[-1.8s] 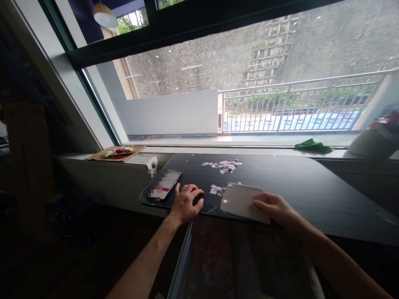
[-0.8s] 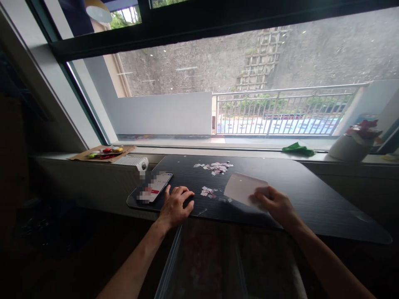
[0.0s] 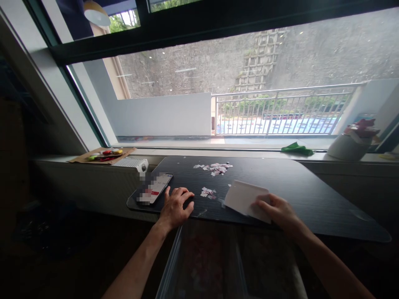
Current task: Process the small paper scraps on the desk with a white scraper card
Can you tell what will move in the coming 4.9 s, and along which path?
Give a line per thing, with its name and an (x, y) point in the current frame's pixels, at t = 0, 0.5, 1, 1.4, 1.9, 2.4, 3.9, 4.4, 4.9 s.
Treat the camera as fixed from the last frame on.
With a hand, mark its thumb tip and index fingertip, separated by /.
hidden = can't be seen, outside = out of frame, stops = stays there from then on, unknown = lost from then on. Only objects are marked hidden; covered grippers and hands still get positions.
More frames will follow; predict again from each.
white scraper card: (247, 200) (238, 197) (240, 202) (237, 206) (235, 198) (237, 198) (230, 201) (231, 197) (236, 187)
right hand: (256, 201)/(256, 200) (246, 196)/(245, 195) (246, 202)/(245, 202) (242, 206)/(241, 205) (239, 198)/(239, 197) (242, 199)/(242, 197) (235, 201)/(235, 199) (238, 196)/(239, 195) (241, 191)/(240, 188)

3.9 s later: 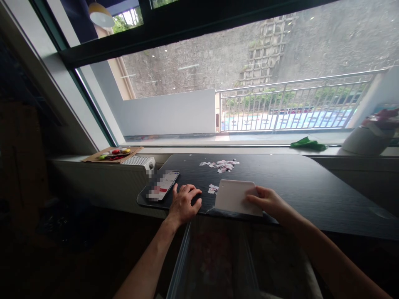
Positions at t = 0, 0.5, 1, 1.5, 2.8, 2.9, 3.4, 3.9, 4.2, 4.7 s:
white scraper card: (238, 198) (239, 194) (244, 184) (233, 181) (250, 193) (248, 196) (240, 205) (251, 180) (246, 185) (232, 185)
right hand: (243, 198)/(243, 196) (246, 193)/(247, 192) (250, 188)/(248, 185) (242, 183)/(240, 181) (258, 194)/(258, 193) (255, 197)/(256, 197) (246, 204)/(245, 204) (258, 182)/(259, 181) (254, 186)/(254, 186) (239, 187)/(240, 187)

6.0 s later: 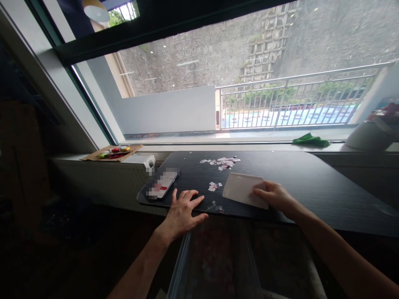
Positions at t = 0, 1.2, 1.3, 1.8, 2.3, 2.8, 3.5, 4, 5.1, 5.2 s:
white scraper card: (244, 190) (234, 192) (233, 195) (240, 201) (241, 201) (249, 187) (248, 184) (272, 198) stops
left hand: (205, 214)/(205, 199) (205, 212)/(205, 201) (205, 212)/(205, 201) (205, 212)/(206, 201) (205, 212)/(206, 203) (212, 202)/(215, 200) (215, 192)/(217, 193) (213, 199)/(215, 199) (223, 213)/(224, 206) (221, 213)/(224, 206)
right hand: (251, 192)/(253, 191) (239, 192)/(241, 191) (238, 195)/(239, 194) (246, 203)/(247, 200) (249, 202)/(250, 201) (258, 189)/(256, 188) (256, 186)/(255, 186) (279, 195)/(277, 194) (279, 200)/(277, 196) (281, 201)/(278, 197)

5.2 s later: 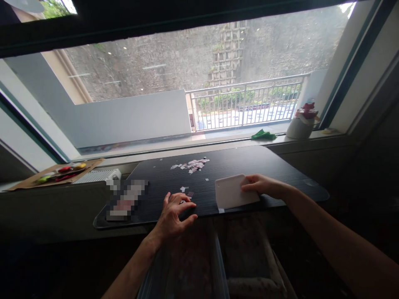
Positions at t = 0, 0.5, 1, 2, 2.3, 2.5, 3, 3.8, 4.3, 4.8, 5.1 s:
white scraper card: (235, 191) (238, 171) (223, 181) (197, 179) (207, 177) (210, 177) (201, 184) (219, 187) (217, 189) (212, 192) (209, 193)
small cluster of paper scraps: (186, 191) (186, 191) (186, 191) (186, 191) (186, 191) (186, 191) (186, 191) (186, 191) (186, 191) (188, 201) (183, 200)
left hand: (193, 216)/(195, 208) (194, 216)/(196, 208) (194, 216)/(196, 208) (171, 195)/(175, 194) (173, 199)/(177, 197) (174, 199)/(178, 198) (173, 200)/(179, 199) (194, 206)/(197, 206) (190, 204)/(190, 207) (186, 204)/(188, 207) (172, 197)/(174, 200)
right hand: (240, 192)/(239, 189) (242, 173)/(246, 172) (226, 179)/(230, 178) (206, 179)/(206, 178) (216, 176)/(218, 176) (215, 179)/(217, 177) (209, 184)/(211, 184) (224, 188)/(226, 186) (223, 190)/(224, 188) (217, 191)/(218, 190) (214, 192)/(216, 191)

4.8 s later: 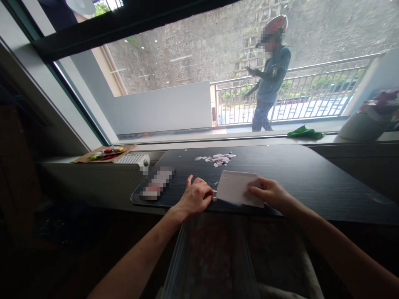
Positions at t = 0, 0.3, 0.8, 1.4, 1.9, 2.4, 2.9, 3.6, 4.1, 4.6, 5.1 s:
white scraper card: (239, 189) (236, 189) (236, 187) (237, 194) (241, 188) (228, 182) (234, 183) (238, 180) (234, 184) (259, 186) (270, 188)
small cluster of paper scraps: (215, 194) (209, 192) (209, 192) (209, 192) (209, 192) (208, 194) (211, 196) (214, 194) (212, 196) (221, 184) (221, 184)
left hand: (210, 196)/(212, 199) (197, 187)/(198, 190) (193, 189)/(197, 190) (193, 189)/(198, 189) (193, 189)/(199, 190) (192, 195)/(195, 199) (196, 195)/(199, 198) (199, 198)/(202, 200) stops
right hand: (246, 189)/(247, 187) (243, 190)/(244, 188) (242, 188)/(244, 187) (243, 194)/(245, 194) (247, 191)/(249, 191) (236, 184)/(238, 185) (240, 183)/(242, 186) (244, 182)/(244, 182) (246, 184)/(245, 186) (266, 186)/(269, 189) (277, 190)/(276, 189)

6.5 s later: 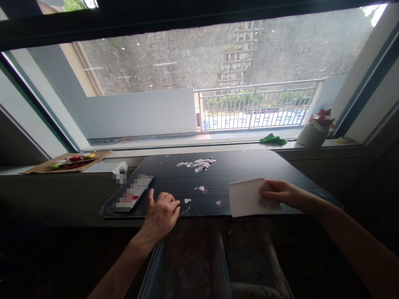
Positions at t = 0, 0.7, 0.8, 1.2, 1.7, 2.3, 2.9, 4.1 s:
white scraper card: (251, 197) (239, 190) (237, 193) (227, 200) (233, 190) (245, 188) (250, 189) (255, 194)
left hand: (178, 206)/(181, 207) (183, 212)/(188, 210) (187, 213)/(193, 211) (187, 215)/(192, 213) (183, 214)/(189, 213) (184, 214)/(189, 211) (181, 213)/(187, 209) (177, 213)/(181, 208)
right hand: (258, 194)/(258, 193) (246, 191)/(247, 192) (244, 193)/(245, 194) (233, 200)/(233, 199) (240, 191)/(242, 192) (249, 189)/(252, 190) (258, 189)/(260, 189) (261, 193)/(262, 193)

